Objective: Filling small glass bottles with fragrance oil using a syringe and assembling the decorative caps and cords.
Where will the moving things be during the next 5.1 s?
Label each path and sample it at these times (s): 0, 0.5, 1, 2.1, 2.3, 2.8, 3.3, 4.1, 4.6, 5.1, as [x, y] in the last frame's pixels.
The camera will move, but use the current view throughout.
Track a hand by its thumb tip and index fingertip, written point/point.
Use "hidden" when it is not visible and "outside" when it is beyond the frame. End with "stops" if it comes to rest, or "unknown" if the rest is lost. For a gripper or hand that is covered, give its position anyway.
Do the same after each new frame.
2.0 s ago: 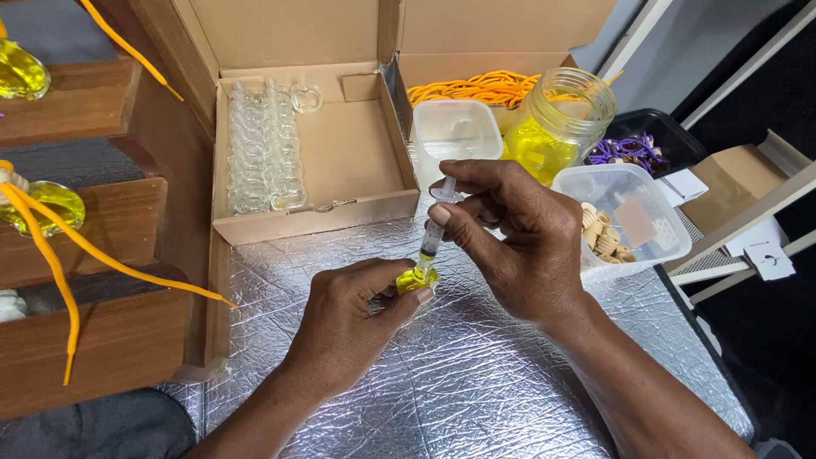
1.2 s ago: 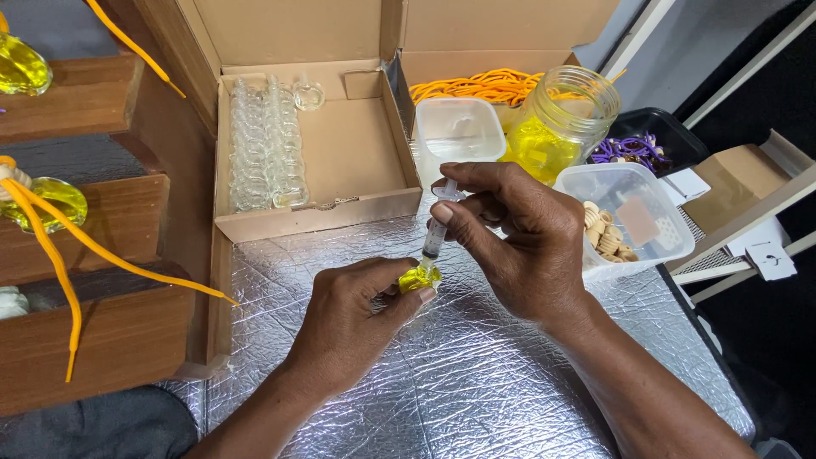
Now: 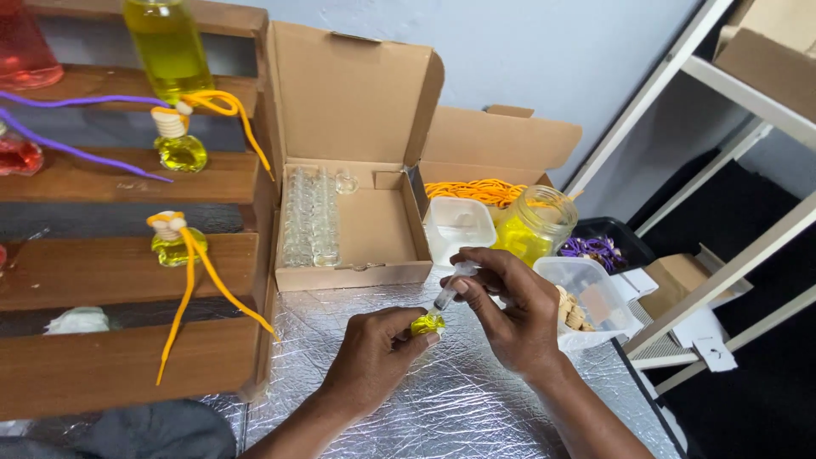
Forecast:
clear plastic syringe: [451, 288] [481, 231] [465, 198] hidden hidden hidden hidden hidden hidden hidden
small glass bottle of yellow oil: [427, 324] [419, 315] [422, 316] [420, 320] [422, 319] [422, 319] [425, 326] [416, 318] [422, 333] [406, 313]
small plastic stopper: hidden hidden hidden hidden hidden [447, 274] [432, 311] [416, 304] hidden hidden
left hand: [439, 339]/[440, 324] [430, 330]/[423, 294] [433, 329]/[425, 304] [421, 329]/[423, 311] [433, 332]/[424, 306] [435, 332]/[425, 305] [437, 339]/[432, 332] [424, 322]/[422, 331] [421, 332]/[430, 326] [423, 318]/[427, 304]
right hand: [458, 281]/[463, 256] [478, 220]/[485, 201] [459, 185]/[456, 171] [492, 280]/[490, 273] [492, 279]/[481, 277] [447, 281]/[443, 268] [435, 311]/[428, 295] [419, 355]/[409, 287] [415, 349]/[411, 308] [421, 340]/[411, 299]

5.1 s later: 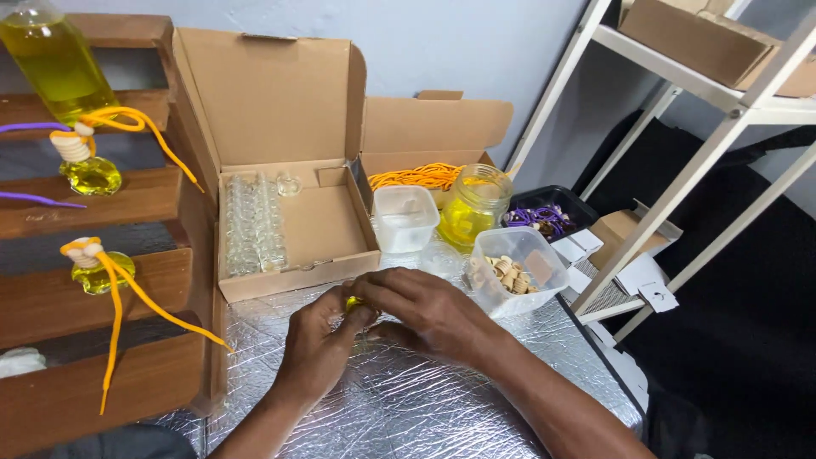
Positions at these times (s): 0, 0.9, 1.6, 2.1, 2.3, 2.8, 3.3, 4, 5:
small glass bottle of yellow oil: [353, 303] [362, 302] [379, 304] [389, 310] [392, 309] [377, 371] hidden hidden hidden
grey and lime-green cloth: [127, 444] [127, 444] [127, 444] [202, 417] [232, 406] [307, 380] [348, 378] [355, 381] [345, 388]
left hand: [372, 307]/[377, 293] [372, 309]/[371, 287] [376, 334]/[325, 245] unknown
right hand: [369, 327]/[352, 289] [503, 266]/[487, 260] [378, 304]/[372, 295] [385, 313]/[378, 298] [388, 313]/[382, 294] [379, 369]/[366, 356] [364, 413]/[343, 319] [381, 399]/[357, 361] [371, 370]/[357, 341]

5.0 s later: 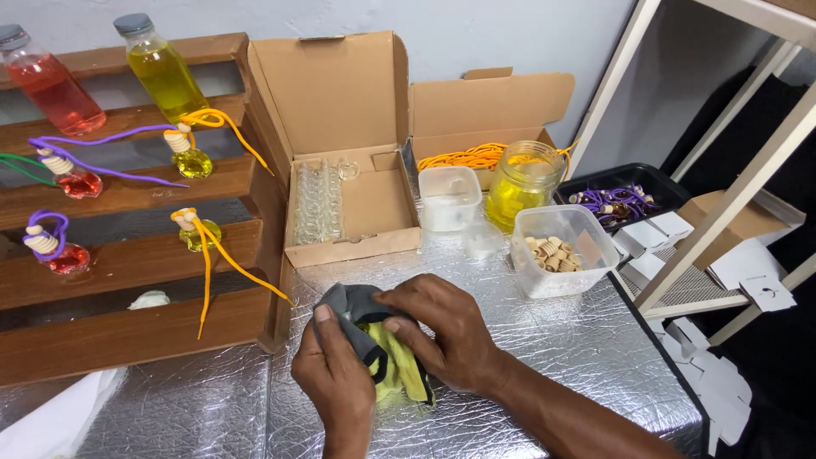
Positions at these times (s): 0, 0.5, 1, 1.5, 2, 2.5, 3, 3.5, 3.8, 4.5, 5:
small glass bottle of yellow oil: hidden [384, 319] [405, 282] [406, 301] [394, 267] [381, 256] [426, 301] [418, 299] [431, 320] [403, 272] [422, 300]
small plastic stopper: hidden hidden hidden hidden [389, 253] [372, 243] [420, 282] [427, 294] [432, 301] [423, 289] [417, 280]
grey and lime-green cloth: [370, 338] [368, 335] [254, 366] [212, 374] stops
left hand: [322, 310]/[351, 316] [348, 312]/[337, 307] [228, 362]/[207, 351] [381, 317]/[371, 280] [396, 283]/[384, 248] [379, 269]/[369, 246] [418, 304]/[422, 286] [414, 305]/[416, 294] [423, 316]/[428, 303] [400, 287]/[402, 275] [414, 303]/[415, 286]
right hand: [385, 321]/[376, 295] [384, 325]/[376, 303] [409, 286]/[413, 268] [411, 292]/[404, 249] [445, 253]/[445, 222] [426, 266]/[422, 266] [415, 280]/[411, 281] [416, 278]/[411, 277] [415, 278]/[410, 277] [413, 287]/[406, 281] [414, 285]/[406, 283]

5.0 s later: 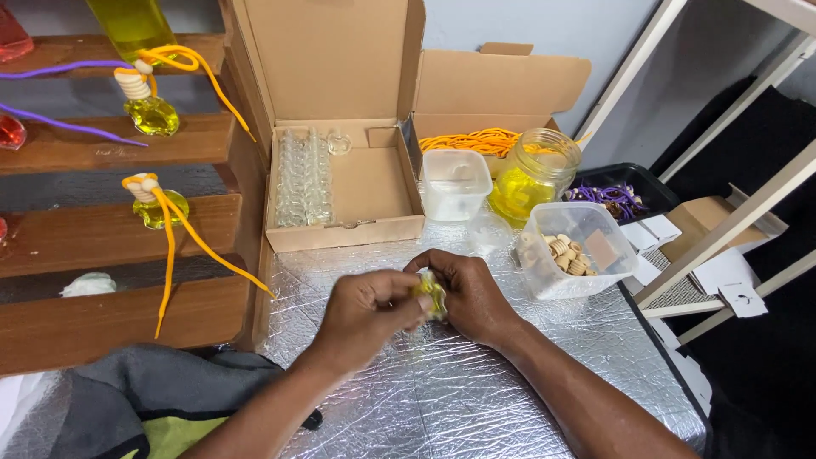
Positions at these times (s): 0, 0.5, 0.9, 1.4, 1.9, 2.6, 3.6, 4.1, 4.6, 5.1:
small glass bottle of yellow oil: [430, 297] [411, 277] [433, 297] [419, 288] [397, 263] [406, 292] [423, 275] [422, 287] [371, 253] [377, 253]
left hand: [421, 300]/[421, 280] [409, 286]/[409, 269] [424, 294]/[422, 280] [414, 294]/[411, 276] [406, 285]/[406, 271] [406, 315]/[416, 302] [406, 280]/[404, 272] [427, 308]/[422, 275] [376, 266]/[372, 246] [376, 269]/[371, 247]
right hand: [418, 279]/[408, 276] [414, 283]/[406, 278] [417, 278]/[411, 278] [417, 281]/[408, 276] [417, 279]/[410, 278] [433, 256]/[417, 258] [424, 258]/[419, 258] [420, 271]/[414, 261] [425, 266]/[414, 247] [563, 195]/[554, 181]

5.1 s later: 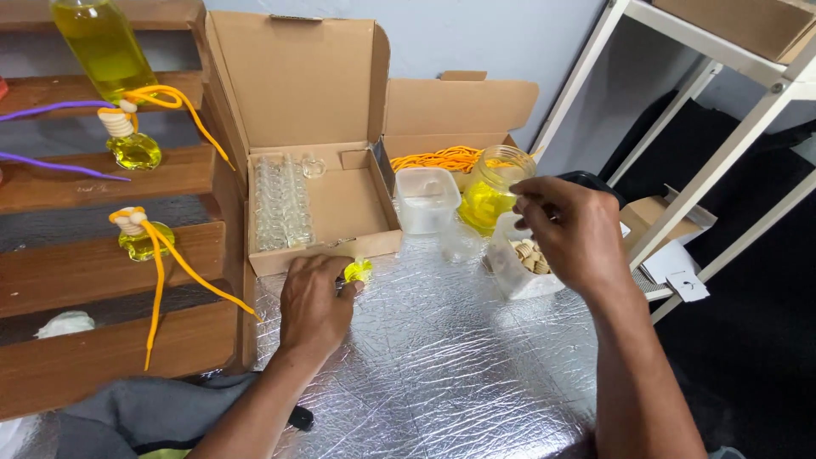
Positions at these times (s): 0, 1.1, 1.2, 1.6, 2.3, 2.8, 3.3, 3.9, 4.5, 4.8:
ribbed wooden cap: hidden hidden [494, 245] [456, 263] [390, 293] [413, 315] [423, 333] [421, 334] [413, 314] [415, 319]
orange cord: hidden hidden hidden hidden hidden hidden hidden [443, 96] [474, 233] [481, 325]
left hand: [357, 287]/[350, 266] [416, 328]/[433, 302] [425, 331]/[432, 299] [401, 306]/[409, 299] [379, 308]/[393, 271] [422, 325]/[419, 306] [429, 340]/[433, 322] [427, 340]/[430, 321] [415, 319]/[422, 308] [418, 329]/[423, 311]
right hand: [522, 205]/[513, 194] [519, 230]/[523, 230] [496, 250]/[497, 248] [451, 307]/[444, 304] [390, 300]/[392, 301] [446, 173]/[449, 194] [455, 170]/[460, 174] [455, 93]/[453, 95] [506, 224]/[508, 220] [530, 321]/[524, 323]

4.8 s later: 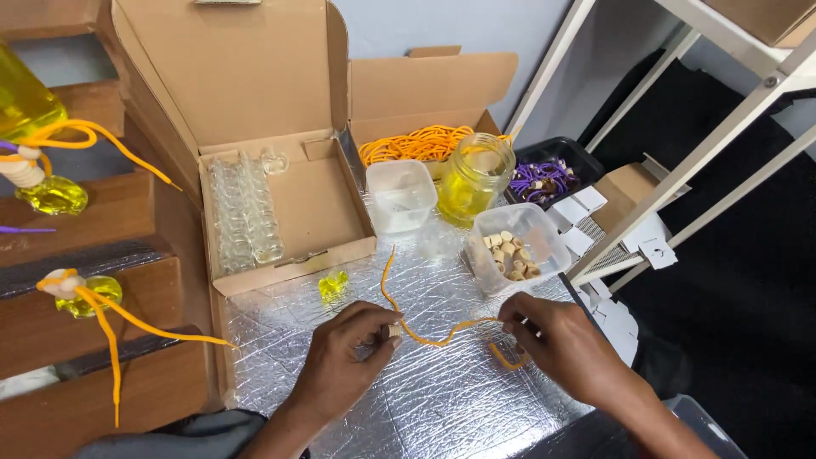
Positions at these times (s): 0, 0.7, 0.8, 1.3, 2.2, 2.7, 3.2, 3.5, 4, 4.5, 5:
ribbed wooden cap: [394, 329] [390, 327] [391, 327] [384, 317] [379, 314] [374, 313] [379, 313] [380, 314] [376, 311] [372, 309] [376, 318]
orange cord: [459, 328] [502, 317] [452, 359] [452, 361] [454, 369] [451, 365] [456, 369] stops
left hand: [398, 339]/[401, 320] [393, 337]/[402, 309] [393, 337]/[403, 310] [386, 328]/[392, 303] [384, 326]/[379, 293] [382, 324]/[364, 282] [384, 326]/[362, 277] [386, 325]/[363, 276] [383, 323]/[367, 282] [378, 321]/[379, 292] [392, 335]/[380, 315]
right hand: [507, 323]/[501, 325] [390, 284]/[398, 291] [401, 284]/[405, 289] [420, 284]/[407, 278] [399, 307]/[399, 309] [390, 305]/[381, 301] [393, 307]/[388, 302] [395, 308]/[395, 313] [391, 308]/[385, 306] [409, 299]/[404, 306] [399, 311]/[397, 319]

